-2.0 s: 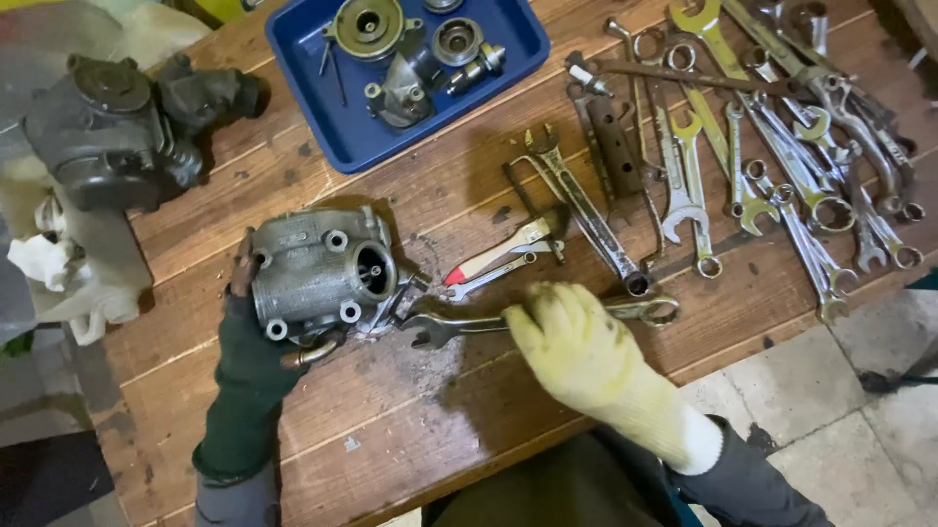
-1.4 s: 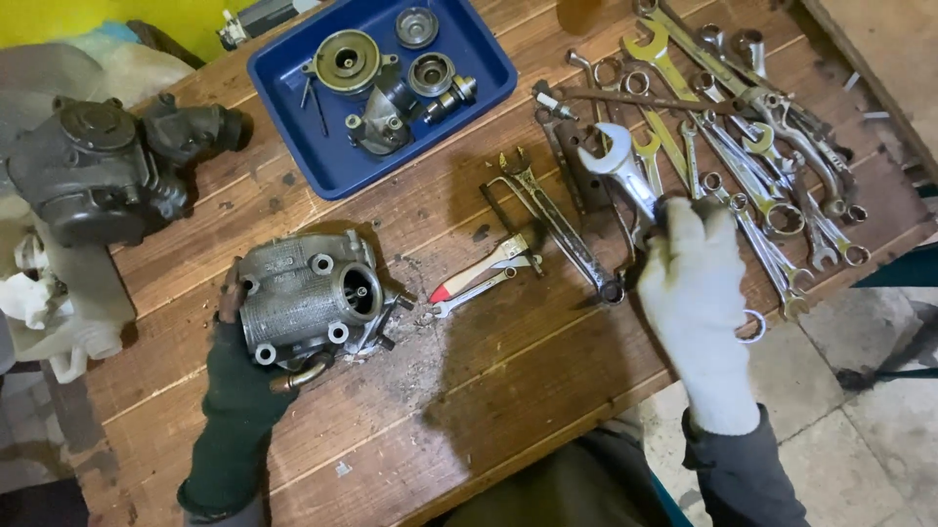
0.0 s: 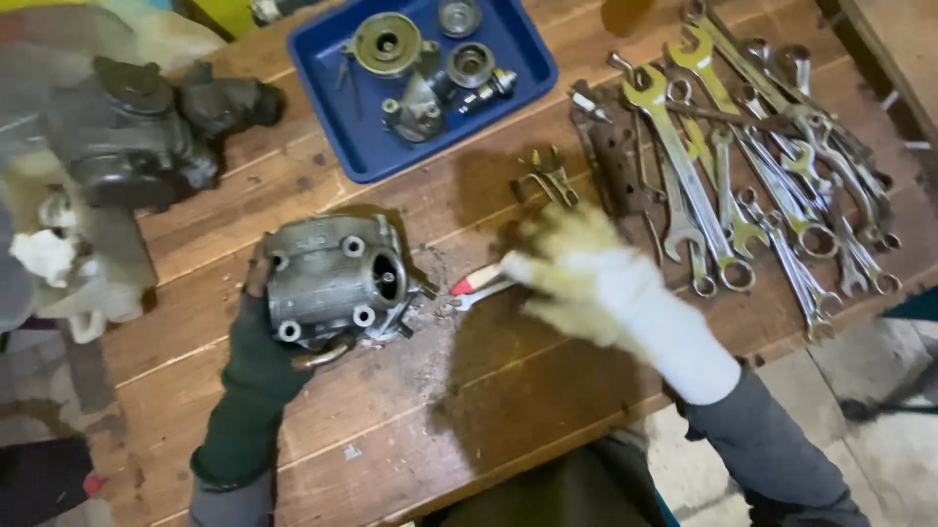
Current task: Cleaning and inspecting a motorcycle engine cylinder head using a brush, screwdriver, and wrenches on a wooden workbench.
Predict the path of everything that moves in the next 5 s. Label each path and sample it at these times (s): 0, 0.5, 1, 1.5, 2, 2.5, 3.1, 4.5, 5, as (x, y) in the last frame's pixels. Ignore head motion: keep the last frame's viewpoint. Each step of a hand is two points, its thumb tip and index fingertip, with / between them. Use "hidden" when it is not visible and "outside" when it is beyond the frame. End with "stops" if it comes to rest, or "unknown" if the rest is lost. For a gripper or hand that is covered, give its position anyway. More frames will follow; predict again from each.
grey metal cylinder head: (334, 281) (342, 274) (364, 272) (384, 265) (386, 263) (387, 259) (387, 262) (374, 288) (379, 280)
red-tipped paintbrush: (484, 278) (518, 192) (559, 200) stops
small open-end wrench: (484, 294) (502, 200) stops
left hand: (269, 291)/(267, 247) (317, 364)/(293, 250) (327, 324)/(307, 216) (359, 318)/(324, 209) (366, 299)/(320, 219) (366, 296)/(318, 220) (368, 297)/(311, 221) (363, 340)/(279, 270) (393, 328)/(322, 246)
right hand: (523, 301)/(498, 260) (541, 222)/(536, 193) (459, 264)/(446, 217) (479, 264)/(489, 217) (434, 304)/(430, 289) (437, 297)/(440, 289) (471, 259)/(472, 217) (633, 272)/(643, 245) (644, 255)/(648, 225)

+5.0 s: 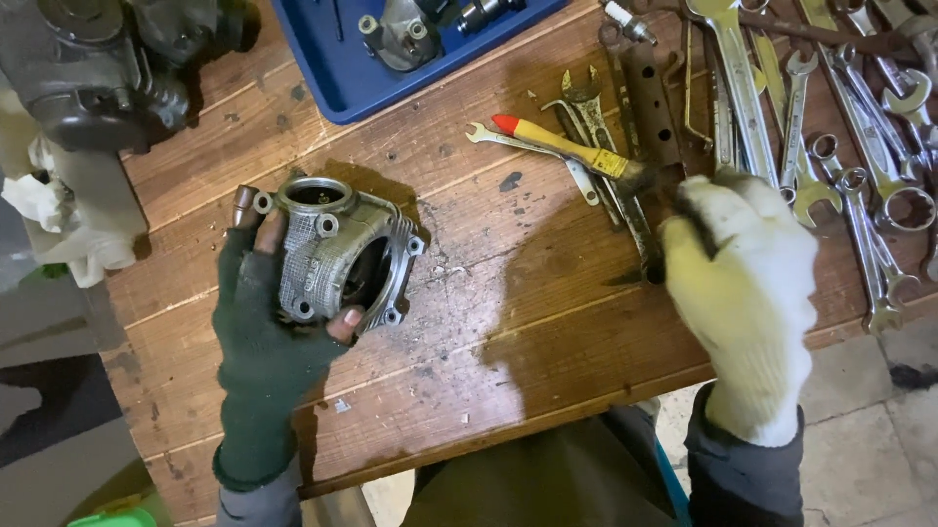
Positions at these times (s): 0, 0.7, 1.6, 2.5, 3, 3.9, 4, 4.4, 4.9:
grey metal cylinder head: (340, 253) (342, 256) (341, 253) (300, 255) (264, 261) (258, 241) (266, 243) (322, 259) (329, 262)
red-tipped paintbrush: (572, 151) (564, 155) (546, 175) stops
left hand: (357, 308)/(270, 214) (353, 309)/(276, 214) (356, 323)/(277, 218) (306, 304)/(220, 204) (232, 301)/(198, 192) (201, 276)/(194, 174) (209, 273)/(199, 177) (317, 321)/(253, 223) (349, 332)/(212, 246)
right hand: (669, 228)/(680, 188) (569, 257)/(577, 220) (638, 239)/(640, 204) (593, 198)/(637, 195) (605, 223)/(650, 210) (623, 268)/(648, 224) (649, 272)/(672, 229) (733, 258)/(774, 223) (752, 283)/(769, 254)

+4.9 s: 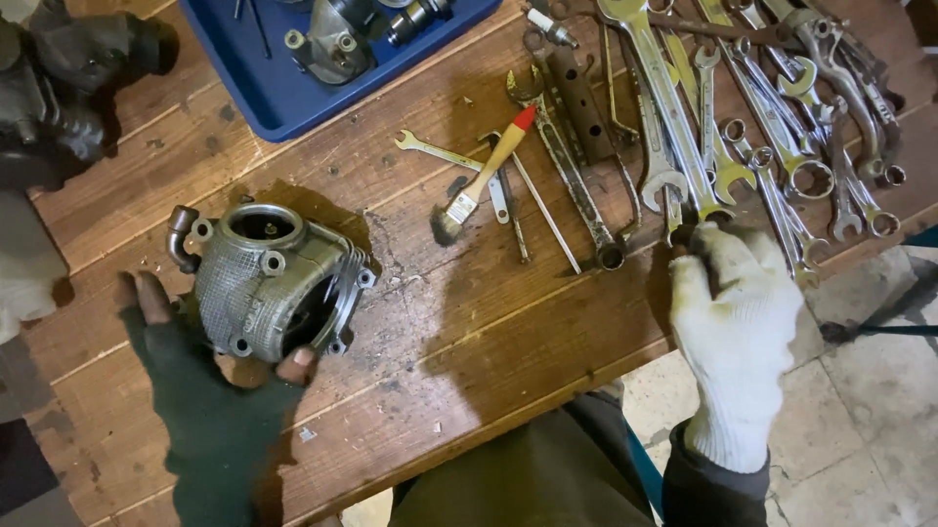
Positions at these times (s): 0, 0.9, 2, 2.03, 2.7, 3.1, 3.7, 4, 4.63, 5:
grey metal cylinder head: (276, 283) (279, 252) (268, 240) stops
long metal rod tool: (513, 209) (513, 209) (566, 269) (561, 268) (343, 328) (341, 327) (332, 350) (324, 355) (326, 363) (338, 363)
left hand: (305, 353)/(141, 278) (273, 308)/(198, 238) (281, 314)/(178, 219) (281, 314)/(181, 219) (287, 307)/(180, 225) (286, 308)/(185, 223) (294, 305)/(187, 223) (297, 306)/(183, 230) (302, 379)/(337, 363) (336, 368)/(351, 362)
right hand: (686, 258)/(697, 230) (678, 254)/(699, 223) (623, 310)/(639, 295) (616, 318)/(632, 298) (422, 362)/(423, 345) (413, 359)/(413, 355) (377, 402)/(381, 389) (375, 390)/(375, 410) (373, 392)/(380, 409) (388, 417)/(392, 394)

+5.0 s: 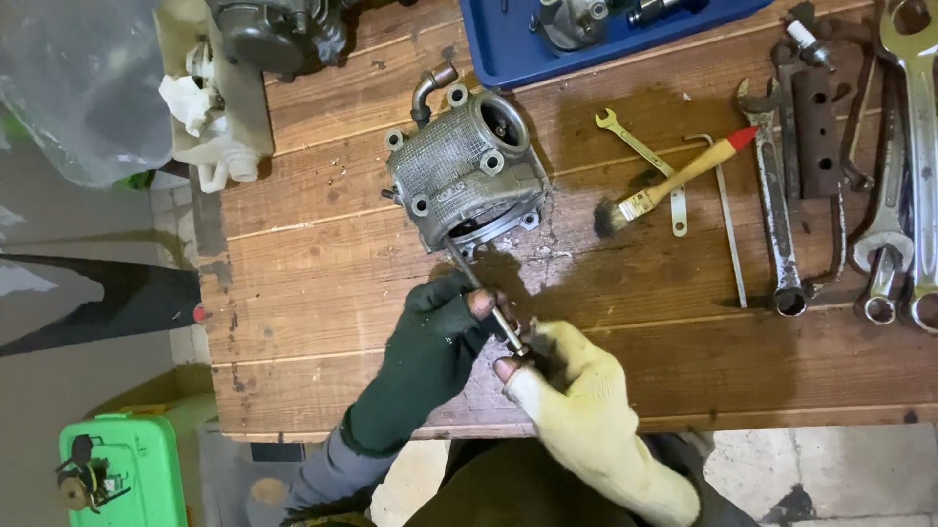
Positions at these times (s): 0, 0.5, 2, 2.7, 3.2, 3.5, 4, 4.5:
left hand: (493, 300)/(504, 301) (492, 300)/(500, 301) (486, 295)/(493, 292) (477, 300)/(498, 296) (479, 299)/(498, 298) (482, 303)/(494, 301) (481, 308)/(480, 308) (480, 297)/(496, 308)
right hand: (507, 367)/(514, 348) (508, 364)/(510, 346) (493, 363)/(510, 332) (501, 360)/(521, 339) (496, 360)/(521, 336) (496, 353)/(515, 336) (496, 355)/(511, 340) (494, 346)/(513, 340)

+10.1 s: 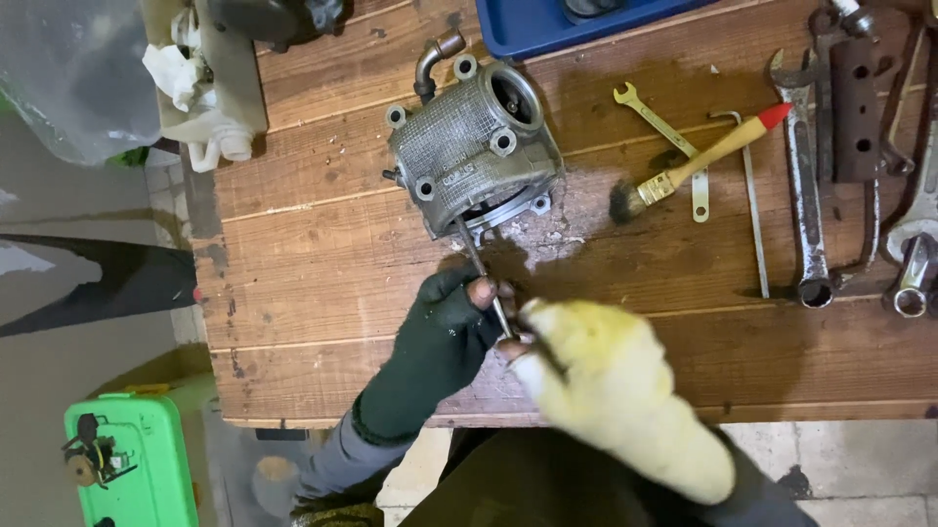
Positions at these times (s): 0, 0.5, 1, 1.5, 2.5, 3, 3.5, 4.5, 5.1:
grey metal cylinder head: (473, 146) (465, 154) (474, 135) (568, 153) (577, 163) stops
small open-end wrench: (657, 120) (657, 120) (657, 120) (657, 120) (657, 120) (657, 120) (657, 120) (700, 89) (618, 268)
long metal rod tool: (485, 280) (489, 284) (430, 243) (462, 216) (422, 239) (432, 234) (440, 228) stops
left hand: (489, 289)/(494, 289) (493, 316)/(519, 292) (434, 286)/(433, 292) (436, 240)/(405, 272) (380, 262)/(400, 283) (398, 258)/(396, 288) (407, 260)/(400, 285) (410, 257)/(407, 291) (388, 255)/(412, 284)
right hand: (513, 344)/(530, 325) (513, 216)/(480, 44) (474, 195)/(526, 73) (539, 247)/(656, 142) (895, 259)/(924, 237) (819, 274)/(857, 249) (752, 213)/(763, 195) (748, 130)/(741, 102) (684, 335)/(643, 302)

